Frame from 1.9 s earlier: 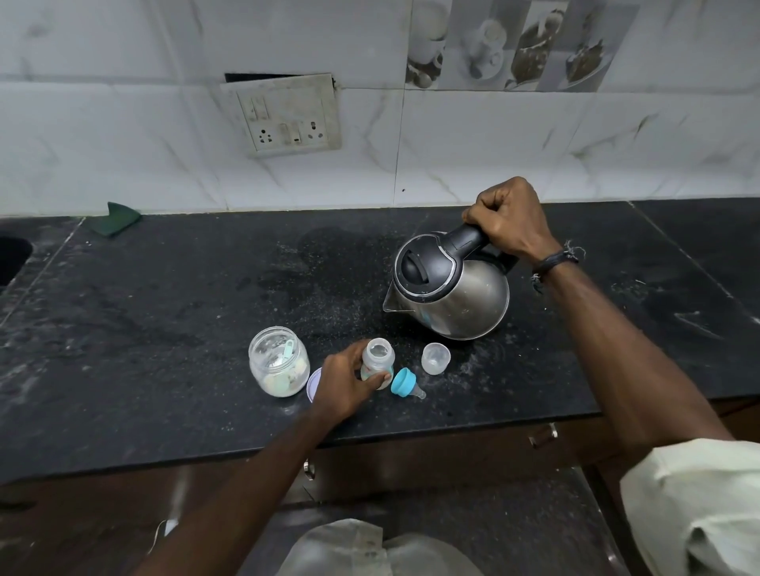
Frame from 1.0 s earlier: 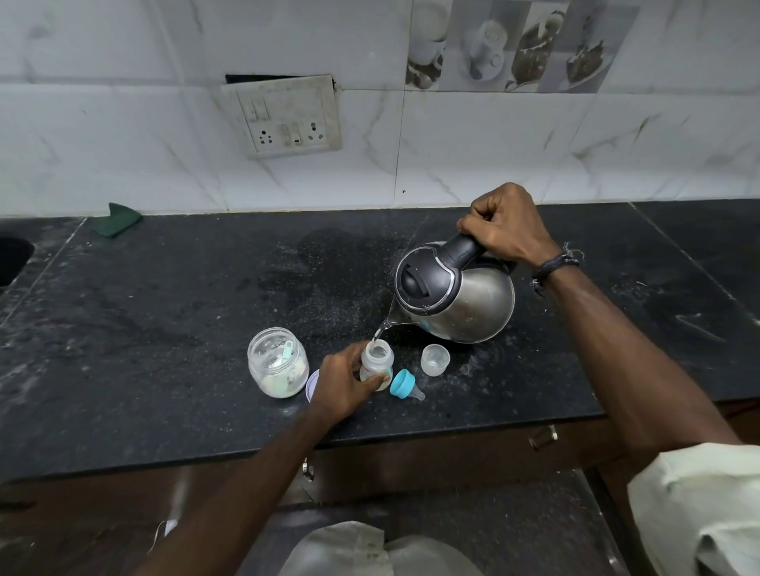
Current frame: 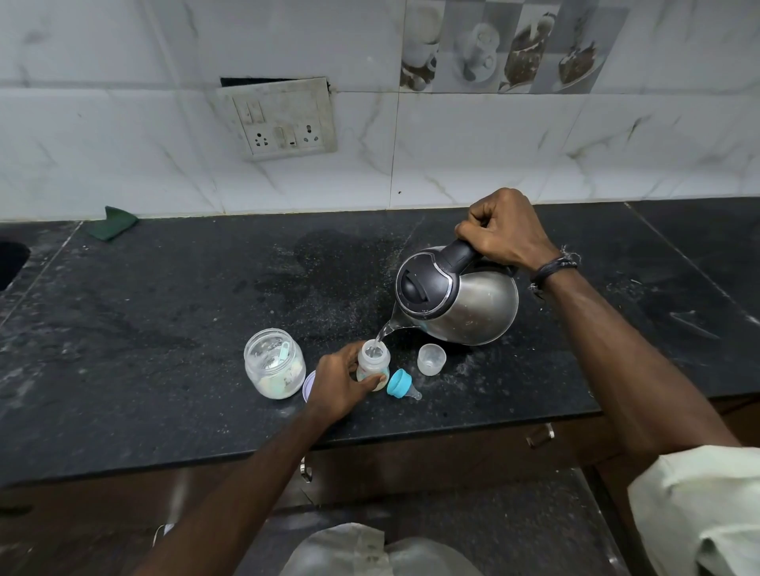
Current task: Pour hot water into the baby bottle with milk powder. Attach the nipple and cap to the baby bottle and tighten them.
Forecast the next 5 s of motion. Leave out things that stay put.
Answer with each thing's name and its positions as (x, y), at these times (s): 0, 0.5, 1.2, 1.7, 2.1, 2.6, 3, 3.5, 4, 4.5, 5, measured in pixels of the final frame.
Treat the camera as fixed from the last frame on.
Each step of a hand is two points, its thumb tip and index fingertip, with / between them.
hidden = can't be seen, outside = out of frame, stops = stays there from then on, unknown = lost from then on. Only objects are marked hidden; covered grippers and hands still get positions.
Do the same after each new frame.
steel electric kettle: (458, 296) (458, 298) (458, 300) (454, 298) (434, 271) (357, 246) (331, 240) stops
right hand: (464, 226)/(491, 237) (462, 231)/(489, 240) (460, 233)/(485, 245) (469, 218)/(500, 241) (473, 190)/(486, 225) (398, 183)/(411, 209) (371, 187)/(372, 208) (375, 196)/(375, 207) (409, 203)/(400, 207) (392, 385)/(395, 359) (391, 395)/(394, 375)

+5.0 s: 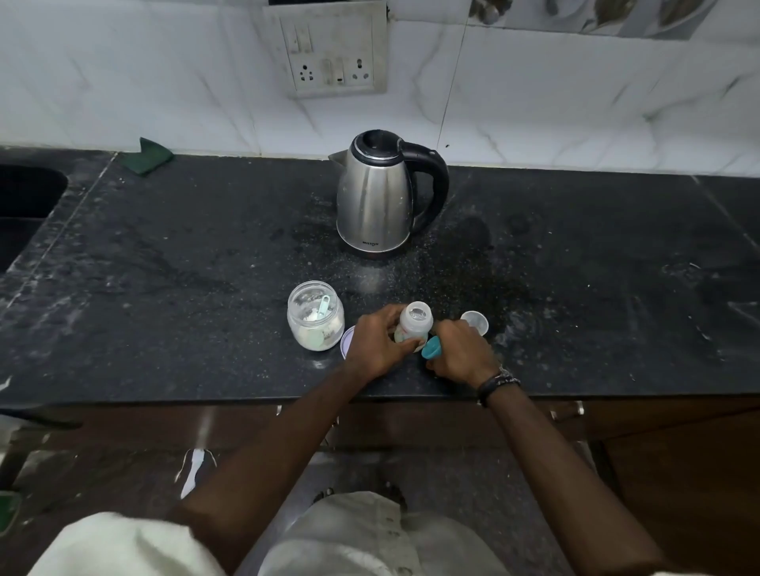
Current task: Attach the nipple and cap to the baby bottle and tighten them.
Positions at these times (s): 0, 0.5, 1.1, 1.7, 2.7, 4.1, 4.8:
nipple with blue ring: (432, 348) (446, 304) (424, 307) (413, 312) stops
right hand: (431, 358)/(435, 339) (420, 311)/(443, 300) (420, 323)/(429, 287) (412, 322)/(412, 291) (398, 317)/(419, 294) (398, 311)/(429, 299) (389, 304)/(429, 311)

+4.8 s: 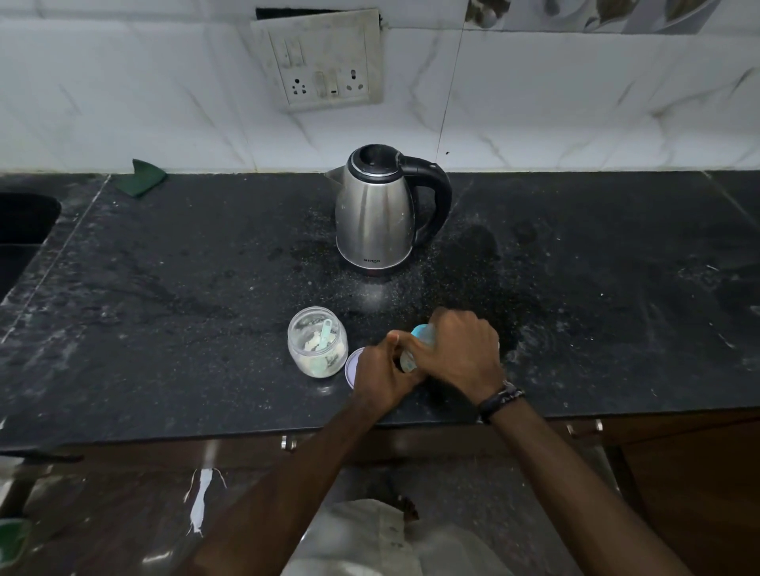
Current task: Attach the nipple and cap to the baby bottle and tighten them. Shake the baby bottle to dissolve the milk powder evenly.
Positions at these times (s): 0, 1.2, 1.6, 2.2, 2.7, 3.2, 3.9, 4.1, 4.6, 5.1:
clear baby bottle: (412, 356) (418, 359) (416, 361) (412, 360) (409, 362) (416, 362) (418, 358) (420, 335) (421, 338) (416, 351)
nipple with blue ring: (423, 334) (421, 344) (421, 344) (421, 344) (422, 345) (423, 346) (424, 338) (449, 306) (428, 308) (421, 316)
clear plastic bottle cap: hidden (460, 307) (428, 328) (418, 334) (415, 333) (427, 331) (428, 321) (463, 293) (434, 286) (424, 294)
left hand: (430, 361)/(410, 342) (431, 369)/(411, 337) (432, 369)/(412, 346) (433, 367)/(413, 346) (430, 368)/(412, 355) (421, 372)/(409, 323) (257, 356)/(256, 323) (267, 367)/(267, 344) stops
right hand: (394, 331)/(437, 334) (442, 316)/(468, 282) (426, 348)/(420, 306) (417, 347)/(420, 324) (407, 332)/(427, 329) (403, 357)/(425, 328) (404, 356)/(427, 330) (418, 337)/(429, 324) (402, 338)/(420, 314) (395, 346)/(415, 322)

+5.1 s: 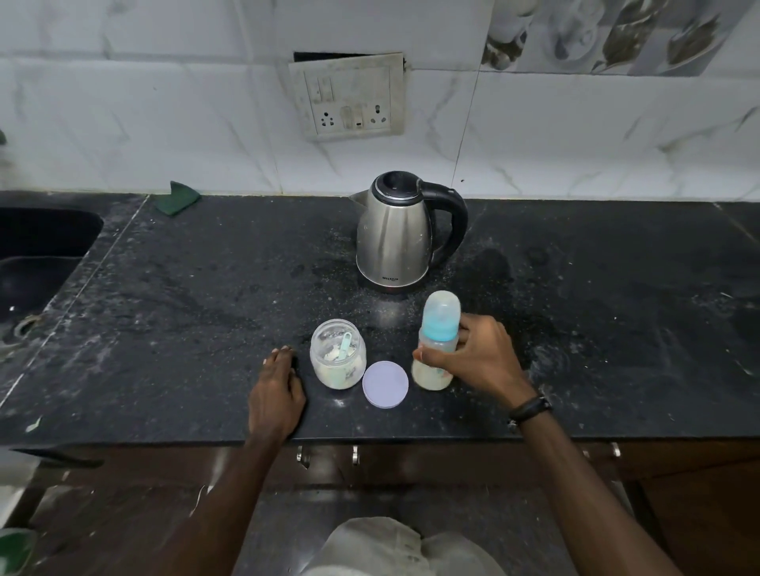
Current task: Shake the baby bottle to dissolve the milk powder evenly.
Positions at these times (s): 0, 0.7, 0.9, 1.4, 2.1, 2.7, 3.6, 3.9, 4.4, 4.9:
clear baby bottle: (433, 363) (436, 358) (440, 364) (434, 364) (444, 345) (450, 339) (449, 332) (436, 351) (428, 357) (437, 364)
nipple with blue ring: (439, 329) (452, 321) (449, 327) (451, 324) (477, 307) (484, 303) (485, 299) (459, 309) (439, 314) (447, 322)
clear plastic bottle cap: (442, 309) (460, 303) (453, 307) (458, 307) (491, 293) (497, 290) (502, 285) (470, 290) (445, 294) (451, 300)
right hand: (414, 357)/(433, 336) (427, 362)/(441, 340) (424, 359)/(440, 338) (419, 360)/(436, 343) (447, 333)/(451, 322) (456, 321)/(457, 315) (452, 319)/(454, 311) (435, 329)/(441, 314) (423, 335)/(427, 319) (431, 340)/(435, 326)

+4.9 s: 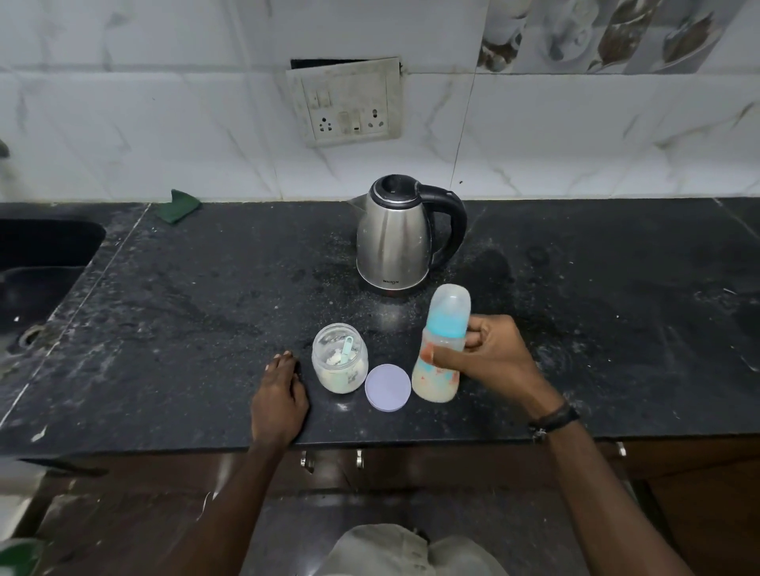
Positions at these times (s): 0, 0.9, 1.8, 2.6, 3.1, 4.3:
clear baby bottle: (438, 367) (436, 361) (439, 349) (444, 348) (458, 347) (455, 361)
nipple with blue ring: (446, 324) (453, 322) (459, 308) (470, 304) (470, 303) (460, 322)
clear plastic bottle cap: (450, 303) (460, 301) (468, 288) (480, 286) (474, 282) (462, 302)
right hand: (431, 343)/(436, 328) (431, 338)/(437, 327) (433, 331)/(442, 315) (439, 321)/(447, 315) (448, 330)/(451, 315) (437, 339)/(448, 326)

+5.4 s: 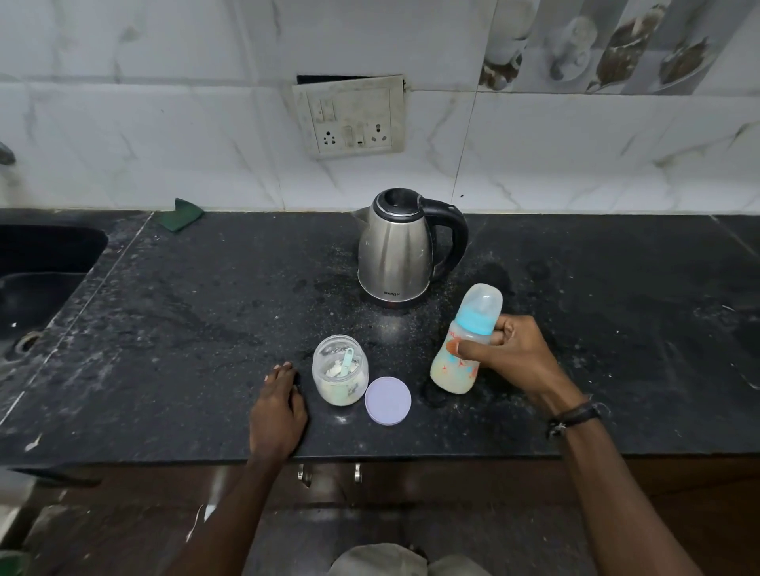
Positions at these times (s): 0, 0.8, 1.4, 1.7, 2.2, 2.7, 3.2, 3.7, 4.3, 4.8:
clear baby bottle: (460, 361) (474, 370) (473, 377) (456, 374) (451, 376) (450, 382) (445, 378) (473, 376) (470, 373) (459, 369)
nipple with blue ring: (475, 321) (479, 330) (471, 339) (465, 334) (460, 336) (459, 343) (459, 337) (473, 338) (475, 332) (467, 333)
clear plastic bottle cap: (482, 302) (481, 310) (469, 319) (468, 314) (464, 316) (464, 321) (466, 318) (473, 318) (477, 312) (470, 313)
right hand: (455, 350)/(459, 333) (456, 356)/(465, 337) (452, 368)/(459, 342) (448, 365)/(453, 342) (441, 370)/(447, 347) (442, 378)/(448, 354) (442, 376)/(446, 354) (452, 366)/(464, 347) (455, 363)/(464, 347) (445, 363)/(459, 348)

